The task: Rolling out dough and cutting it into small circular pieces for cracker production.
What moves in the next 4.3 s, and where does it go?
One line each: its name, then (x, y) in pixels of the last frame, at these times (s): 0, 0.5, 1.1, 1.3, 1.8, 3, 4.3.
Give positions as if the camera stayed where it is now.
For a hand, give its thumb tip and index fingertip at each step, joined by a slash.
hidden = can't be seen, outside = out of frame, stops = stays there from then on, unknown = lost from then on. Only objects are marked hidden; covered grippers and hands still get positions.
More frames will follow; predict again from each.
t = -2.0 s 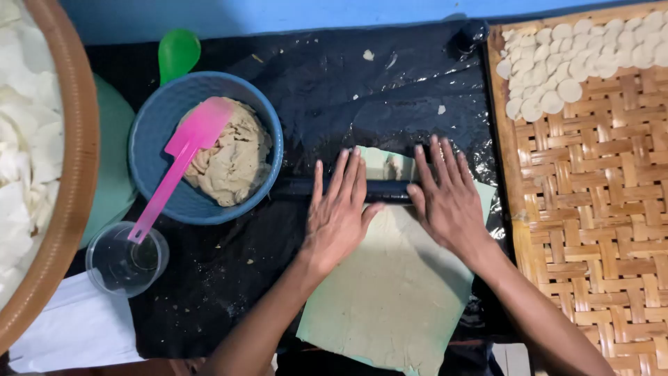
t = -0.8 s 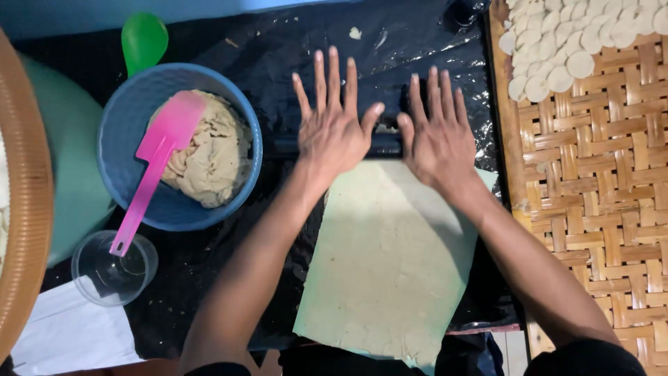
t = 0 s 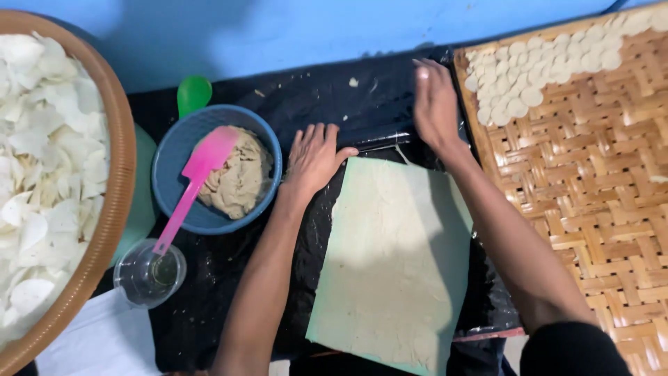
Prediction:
black rolling pin: (363, 146) (356, 125) (285, 159) (289, 166) (273, 171) stops
green sheet with flattened dough: (392, 261) (392, 261) (392, 261) (392, 261) (382, 267) (394, 241) (401, 250)
small black round cutter: (441, 56) (441, 56) (441, 56) (441, 56) (441, 56) (441, 56) (423, 72)
small dough scrap: (366, 139) (364, 131) (297, 146) (235, 166) hidden hidden hidden
left hand: (355, 150)/(335, 128) (329, 149)/(330, 158) (303, 186)/(275, 171) (302, 187)/(275, 173) (329, 196)/(321, 167) (324, 164)/(321, 162) (318, 176)/(325, 161)
right hand: (418, 73)/(415, 63) (386, 125)/(382, 112) (319, 139)/(323, 132) (271, 149)/(255, 133) (387, 198)/(397, 178) (297, 174)/(306, 138) (406, 85)/(418, 68)

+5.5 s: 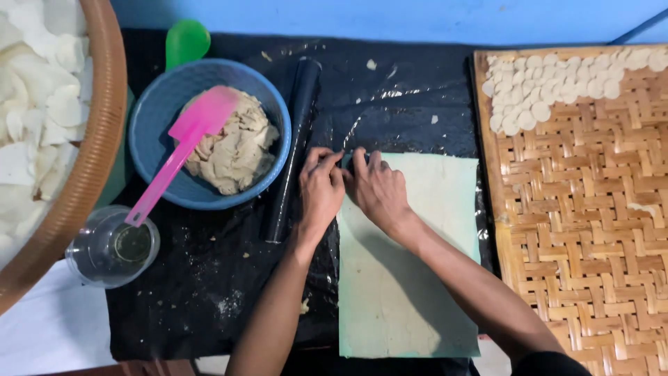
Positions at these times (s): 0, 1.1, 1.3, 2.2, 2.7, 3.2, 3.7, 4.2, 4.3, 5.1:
small black round cutter: (352, 164) (377, 169) (380, 169) (397, 167) (437, 163) (424, 165) (424, 163) (454, 165) (450, 164) (415, 177)
left hand: (333, 168)/(341, 154) (339, 161)/(336, 161) (338, 161)/(336, 161) (335, 160)/(332, 161) (336, 160)/(333, 161) (335, 161)/(332, 163) (333, 162)/(330, 165) (336, 161)/(332, 166) (335, 161)/(332, 166) (334, 160)/(334, 160)
right hand: (345, 170)/(364, 157) (367, 175)/(390, 159) (371, 179)/(391, 164) (384, 171)/(404, 162) (424, 167)/(447, 149) (405, 168)/(432, 165) (412, 165)/(434, 159) (438, 171)/(463, 155) (433, 171)/(457, 162) (407, 185)/(424, 173)

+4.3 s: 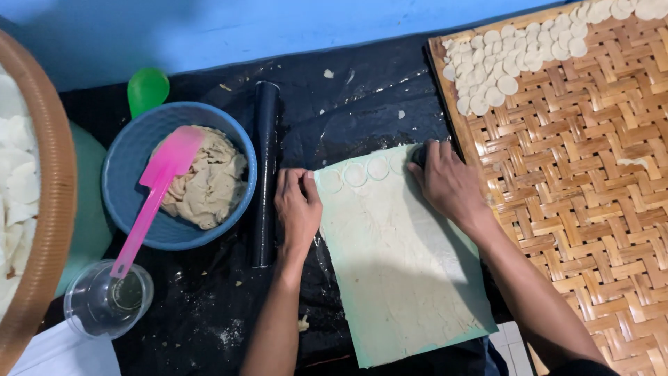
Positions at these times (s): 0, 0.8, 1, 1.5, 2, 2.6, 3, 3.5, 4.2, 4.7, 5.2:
small black round cutter: (421, 157) (387, 176) (336, 204) (334, 203) (365, 200) (358, 198) (374, 189) (380, 192) (402, 190) (396, 185) (396, 184)
right hand: (409, 165)/(432, 151) (383, 185)/(398, 169) (330, 220)/(346, 195) (324, 219)/(336, 199) (355, 209)/(374, 188) (346, 209)/(362, 192) (359, 200)/(376, 185) (368, 201)/(391, 186) (389, 197)/(409, 178) (383, 191)/(405, 173) (383, 190)/(400, 176)

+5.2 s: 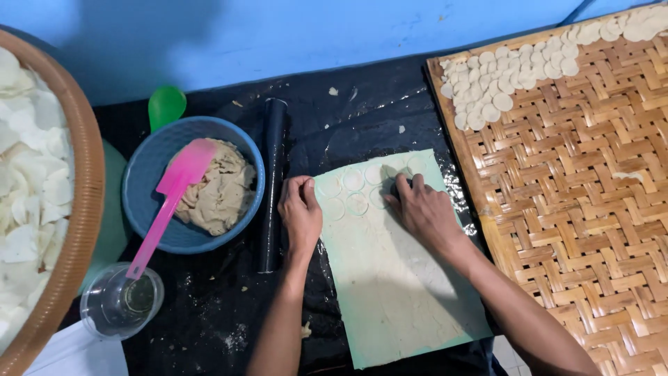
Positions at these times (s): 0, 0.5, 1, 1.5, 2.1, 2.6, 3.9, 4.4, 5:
small black round cutter: (399, 189) (434, 187) (430, 186) (435, 181) (349, 230) (342, 227) (362, 221) (400, 218) (378, 214)
right hand: (387, 194)/(402, 181) (423, 192)/(444, 178) (414, 188)/(439, 184) (422, 187)/(442, 179) (341, 243)/(357, 218) (330, 243)/(345, 222) (356, 233)/(369, 212) (390, 223)/(408, 204) (369, 224)/(385, 204)

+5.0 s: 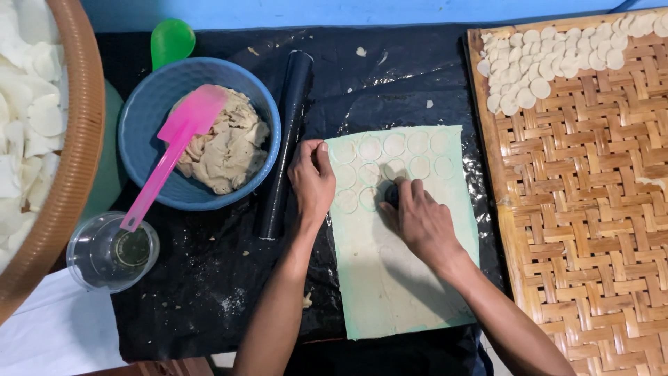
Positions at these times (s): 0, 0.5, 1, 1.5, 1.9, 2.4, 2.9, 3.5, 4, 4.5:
green sheet with flattened dough: (403, 231) (401, 231) (404, 230) (403, 230) (404, 228) (405, 230) (407, 229) (403, 230) (415, 198) (416, 186)
small black round cutter: (392, 194) (392, 194) (422, 189) (418, 190) (418, 190) (452, 190) (441, 190) (452, 270) (443, 303) (365, 186)
left hand: (324, 145)/(322, 147) (324, 145)/(323, 147) (324, 145)/(322, 146) (323, 144)/(323, 147) (325, 145)/(324, 147) (323, 145)/(322, 145) (324, 146)/(323, 146) (323, 143)/(322, 144) (333, 116)/(332, 112) (339, 112)/(336, 88)
right hand: (382, 204)/(401, 185) (382, 202)/(403, 190) (406, 197)/(425, 177) (402, 196)/(429, 188) (406, 196)/(428, 180) (442, 194)/(467, 186) (432, 188)/(459, 183) (443, 283)/(459, 272) (439, 311)/(447, 293) (353, 197)/(373, 173)

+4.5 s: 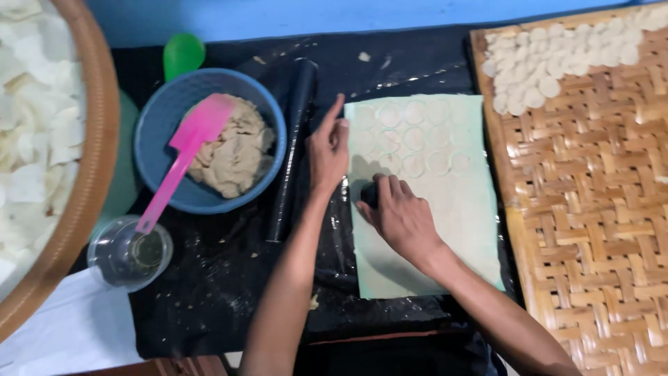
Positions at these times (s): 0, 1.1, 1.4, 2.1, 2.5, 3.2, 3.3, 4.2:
small black round cutter: (371, 194) (392, 193) (387, 191) (387, 190) (416, 195) (410, 191) (409, 193) (429, 186)
left hand: (344, 122)/(341, 98) (345, 125)/(346, 119) (344, 127)/(344, 121) (344, 126)/(345, 120) (344, 126)/(345, 121) (342, 128)/(342, 122) (341, 128)/(342, 122) (335, 127)/(335, 120)
right hand: (358, 206)/(378, 181) (383, 202)/(403, 182) (373, 202)/(395, 183) (376, 199)/(398, 182) (404, 205)/(426, 184) (398, 197)/(420, 182) (398, 198)/(419, 182) (418, 190)/(445, 184)

